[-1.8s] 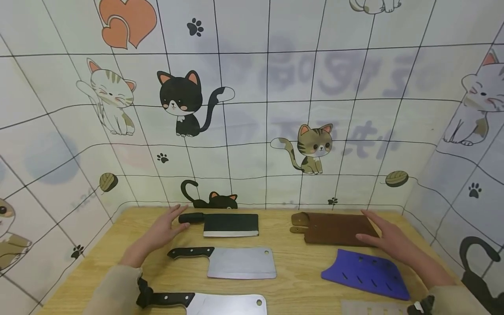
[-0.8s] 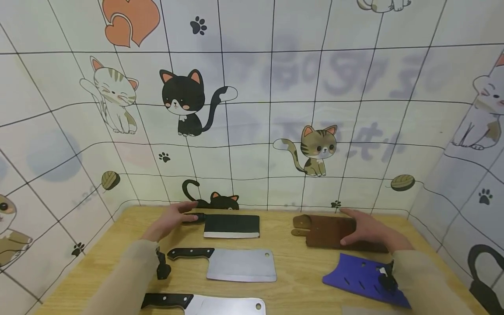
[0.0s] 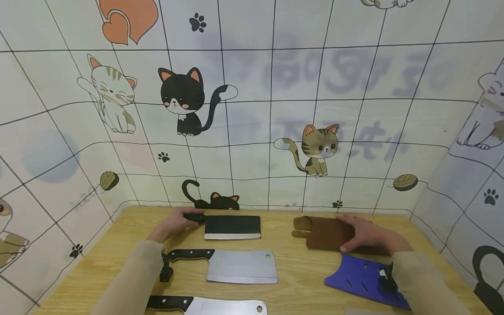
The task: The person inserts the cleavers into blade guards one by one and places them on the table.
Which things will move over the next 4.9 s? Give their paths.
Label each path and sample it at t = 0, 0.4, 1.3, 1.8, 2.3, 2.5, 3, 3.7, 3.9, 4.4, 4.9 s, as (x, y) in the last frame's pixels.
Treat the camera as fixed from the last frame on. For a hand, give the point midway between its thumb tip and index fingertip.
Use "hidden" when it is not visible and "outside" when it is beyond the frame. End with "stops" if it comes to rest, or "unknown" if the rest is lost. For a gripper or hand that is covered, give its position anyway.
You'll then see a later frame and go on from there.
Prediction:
black-bladed cleaver: (223, 226) (223, 226) (232, 224) (242, 224) (249, 226) (251, 228) (258, 229) (260, 226) (260, 223) stops
brown leather sheath: (341, 234) (339, 232) (328, 229) (320, 231) (315, 231) (314, 232) (307, 232) (297, 231) (292, 230) (288, 228) (287, 228)
left hand: (204, 219) (204, 222) (211, 220) (220, 219) (227, 221) (229, 222) (238, 222) (247, 220) (250, 219) stops
right hand: (342, 233) (342, 234) (334, 232) (325, 232) (319, 232) (318, 233) (310, 232) (300, 231) (296, 230) (292, 228) (291, 229)

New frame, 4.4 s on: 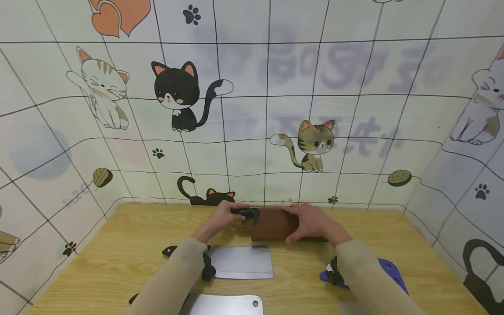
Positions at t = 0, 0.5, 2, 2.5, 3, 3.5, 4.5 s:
blue plastic blade guard: (389, 272) (389, 272) (389, 272) (389, 272) (369, 289) (365, 286) (364, 282)
left hand: (250, 214) (250, 216) (193, 226) (184, 241) (186, 246) (186, 249) (185, 252)
right hand: (288, 224) (287, 225) (333, 244) (355, 262) (362, 269) stops

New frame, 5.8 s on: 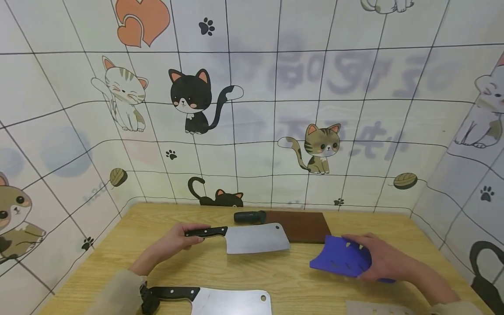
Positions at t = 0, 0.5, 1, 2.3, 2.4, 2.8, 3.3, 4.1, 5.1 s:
steel cleaver with black riveted handle: (243, 238) (250, 234) (251, 234) (250, 232) (250, 231) (248, 242) (246, 257) (257, 249) (268, 251)
blue plastic blade guard: (351, 258) (336, 255) (329, 254) (323, 250) (323, 250) (320, 247) (319, 265) (318, 255) (314, 257)
left hand: (209, 234) (217, 231) (218, 231) (217, 232) (217, 232) (214, 238) (215, 243) (223, 239) (235, 242)
right hand: (353, 259) (337, 255) (330, 254) (326, 250) (325, 250) (325, 248) (324, 265) (323, 255) (319, 258)

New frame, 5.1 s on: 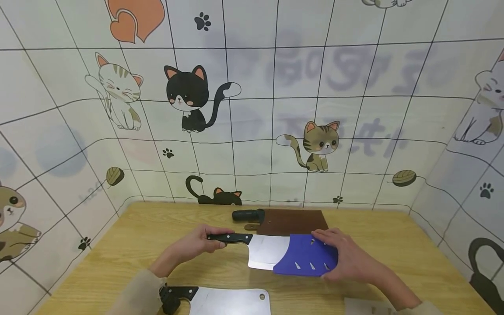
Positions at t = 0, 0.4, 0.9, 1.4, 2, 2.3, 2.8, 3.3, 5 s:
blue plastic blade guard: (313, 255) (308, 260) (302, 255) (301, 257) (301, 255) (299, 258) (300, 263) (297, 266) (300, 274)
left hand: (233, 241) (233, 243) (244, 241) (242, 241) (249, 243) (246, 248) (239, 255) (235, 253) (177, 292)
right hand: (318, 256) (314, 259) (310, 255) (307, 258) (308, 255) (305, 259) (305, 265) (303, 266) (371, 309)

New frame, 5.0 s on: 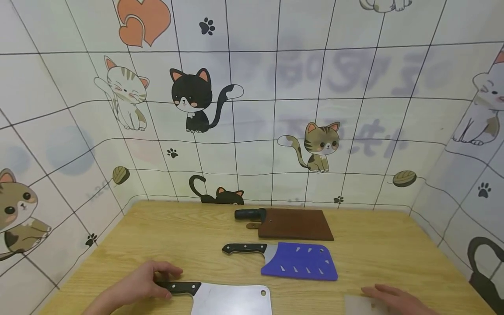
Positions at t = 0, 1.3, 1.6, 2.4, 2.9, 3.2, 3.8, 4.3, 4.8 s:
large steel cleaver with black riveted handle: (217, 299) (222, 273) (238, 251) (246, 246) (246, 245) (245, 255) (244, 265) (254, 257) (249, 268)
translucent white blade guard: (374, 306) (367, 293) (346, 275) (326, 268) (323, 261) (324, 260) (323, 275) (319, 264) (313, 273)
left hand: (180, 287) (186, 266) (202, 251) (212, 247) (210, 248) (209, 253) (210, 250) (221, 245) (215, 254)
right hand: (371, 307) (364, 290) (349, 274) (331, 267) (330, 263) (332, 260) (327, 274) (327, 264) (321, 274)

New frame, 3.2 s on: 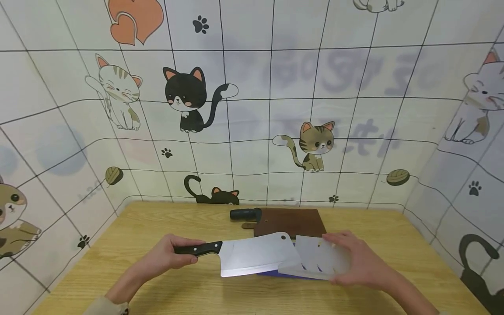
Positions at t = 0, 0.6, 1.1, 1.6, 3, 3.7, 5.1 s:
large steel cleaver with black riveted handle: (240, 255) (239, 265) (249, 257) (244, 269) (256, 265) (265, 271) (269, 277)
translucent white blade guard: (318, 259) (317, 274) (314, 263) (309, 274) (303, 273) (300, 279) (297, 289)
left hand: (203, 254) (205, 250) (216, 245) (210, 255) (224, 253) (233, 260) (246, 273)
right hand: (327, 259) (322, 273) (322, 263) (316, 273) (313, 274) (312, 280) (305, 288)

